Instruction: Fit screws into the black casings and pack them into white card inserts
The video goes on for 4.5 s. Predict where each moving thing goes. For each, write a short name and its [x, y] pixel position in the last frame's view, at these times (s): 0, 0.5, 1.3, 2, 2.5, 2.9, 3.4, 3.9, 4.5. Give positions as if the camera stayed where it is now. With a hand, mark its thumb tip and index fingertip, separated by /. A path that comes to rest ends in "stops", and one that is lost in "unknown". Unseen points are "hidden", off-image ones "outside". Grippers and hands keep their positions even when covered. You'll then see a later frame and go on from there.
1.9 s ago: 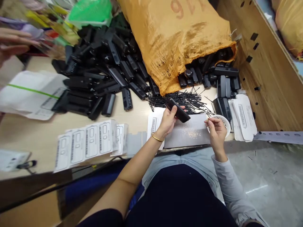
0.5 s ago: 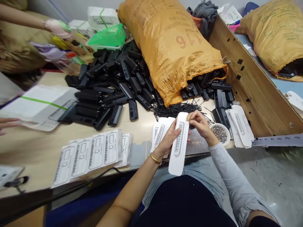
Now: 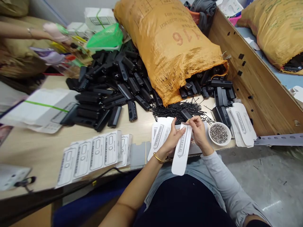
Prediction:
black plastic casing: [187, 115] [187, 115] [191, 124] hidden hidden hidden hidden hidden hidden
white printed card box: [182, 148] [179, 147] [181, 132] [184, 121] [188, 129] [185, 125] [186, 127] [186, 126] [186, 130]
left hand: [187, 128]/[176, 119] [183, 126]/[173, 116] [181, 136]/[182, 122] [184, 127]/[182, 111] [194, 133]/[187, 119] [195, 131]/[184, 114] [195, 131]/[185, 115] [195, 133]/[188, 115] [193, 136]/[186, 122]
right hand: [188, 121]/[191, 122] [190, 125]/[191, 124] [195, 121]/[193, 116] [200, 117]/[198, 119] [192, 121]/[191, 120] [184, 132]/[185, 123] [190, 129]/[186, 126] [190, 129]/[185, 123] [192, 131]/[189, 128]

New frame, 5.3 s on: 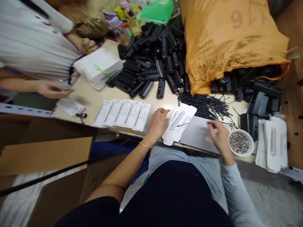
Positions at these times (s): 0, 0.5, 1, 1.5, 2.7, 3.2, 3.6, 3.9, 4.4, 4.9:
black plastic casing: hidden hidden [211, 84] [205, 97] [216, 128] [214, 104] stops
white printed card box: [178, 121] [178, 121] [178, 121] [178, 121] [178, 121] [180, 121] [188, 129] [201, 133] [202, 140] [194, 141]
left hand: [164, 118]/[166, 109] [210, 97]/[209, 87] [206, 95]/[204, 90] [210, 99]/[207, 94] [217, 128]/[215, 120] [180, 127]/[177, 112] [190, 118]/[198, 122] [209, 122]/[204, 111] [210, 130]/[200, 110] [206, 134]/[200, 112]
right hand: [205, 126]/[204, 123] [217, 122]/[219, 120] [238, 137]/[238, 139] [239, 131]/[237, 130] [236, 131]/[238, 128] [190, 119]/[193, 114] [202, 114]/[207, 116] [214, 116]/[210, 118] [214, 116]/[211, 119] [210, 126]/[207, 126]

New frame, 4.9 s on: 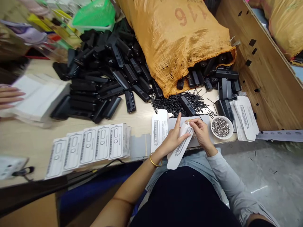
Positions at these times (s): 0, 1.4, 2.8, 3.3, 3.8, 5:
black plastic casing: [187, 105] [173, 115] hidden hidden hidden hidden
white printed card box: [180, 145] [173, 117] [177, 117] [94, 138] stops
black plastic casing: [180, 83] [180, 83] [180, 83] [180, 83] [179, 80] [176, 112]
left hand: [191, 134]/[179, 114] [180, 122]/[173, 105] [182, 121]/[174, 107] [164, 101]/[160, 94] [184, 85]/[179, 76] [174, 110]/[177, 108]
right hand: [191, 124]/[189, 125] [197, 114]/[197, 115] [189, 120]/[185, 110] [218, 124]/[219, 126] [226, 120]/[226, 120] [194, 125]/[193, 117]

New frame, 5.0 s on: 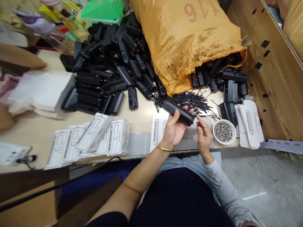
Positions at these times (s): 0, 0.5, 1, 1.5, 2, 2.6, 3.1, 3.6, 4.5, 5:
black plastic casing: [178, 112] [182, 110] [180, 114] [192, 108] [187, 110] [187, 110] [187, 110] [187, 110] [192, 124] [196, 135]
white printed card box: [158, 131] [158, 131] [158, 131] [158, 131] [158, 133] [180, 149] [182, 148] [188, 137] [169, 123] [181, 137]
left hand: [176, 110]/[179, 109] [189, 110]/[185, 108] [171, 131]/[169, 118] [188, 114]/[185, 103] [163, 131]/[153, 116] [188, 139]/[185, 122] [189, 134]/[177, 117] [188, 142]/[185, 122] [178, 127]/[169, 112] [185, 143]/[190, 126]
right hand: [195, 127]/[195, 118] [215, 122]/[212, 120] [181, 110]/[181, 108] [198, 107]/[201, 104] [166, 118]/[166, 117] [189, 129]/[187, 131] [189, 120]/[188, 122] [195, 116]/[194, 118] unknown

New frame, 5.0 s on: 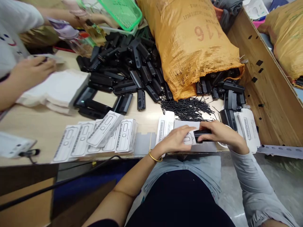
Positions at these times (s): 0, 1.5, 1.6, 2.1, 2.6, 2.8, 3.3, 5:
white printed card box: [188, 136] [194, 124] [191, 124] [190, 126] [193, 125] [191, 126] [189, 124] hidden
left hand: [190, 143]/[195, 127] [200, 131]/[193, 113] [200, 129]/[188, 109] [198, 130]/[187, 116] [199, 130]/[189, 113] [200, 131]/[189, 113] [196, 133]/[189, 117] [198, 92]/[193, 91]
right hand: [195, 134]/[200, 130] [199, 117]/[200, 113] [197, 122]/[194, 119] [193, 130]/[194, 122] [193, 128]/[194, 125] [196, 125]/[195, 121] [191, 130]/[190, 128] [227, 131]/[226, 130]

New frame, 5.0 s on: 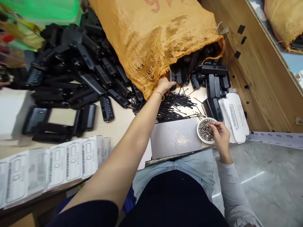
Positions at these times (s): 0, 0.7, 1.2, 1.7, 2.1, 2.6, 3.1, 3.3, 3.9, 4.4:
black plastic casing: [172, 78] [165, 118] [163, 121] [166, 121] [165, 123] [164, 118] [154, 127] [148, 126] stops
white printed card box: [146, 153] [146, 153] [146, 153] [146, 153] [146, 153] [146, 153] [146, 153] [142, 141] [140, 152] [153, 155]
left hand: [175, 85]/[170, 84] [164, 110]/[170, 109] [163, 113]/[169, 112] [165, 113]/[170, 112] [166, 114]/[169, 114] [175, 119]/[173, 113] [161, 135]/[156, 118] [149, 144]/[137, 127] [138, 137]/[151, 121] [159, 131]/[152, 118]
right hand: [211, 126]/[210, 124] [187, 124]/[187, 123] [186, 125]/[185, 125] [188, 126]/[187, 127] [187, 127]/[185, 127] [204, 121]/[203, 120] [168, 124]/[168, 125] [150, 130]/[150, 122] [156, 121]/[159, 119] [163, 124]/[168, 119]

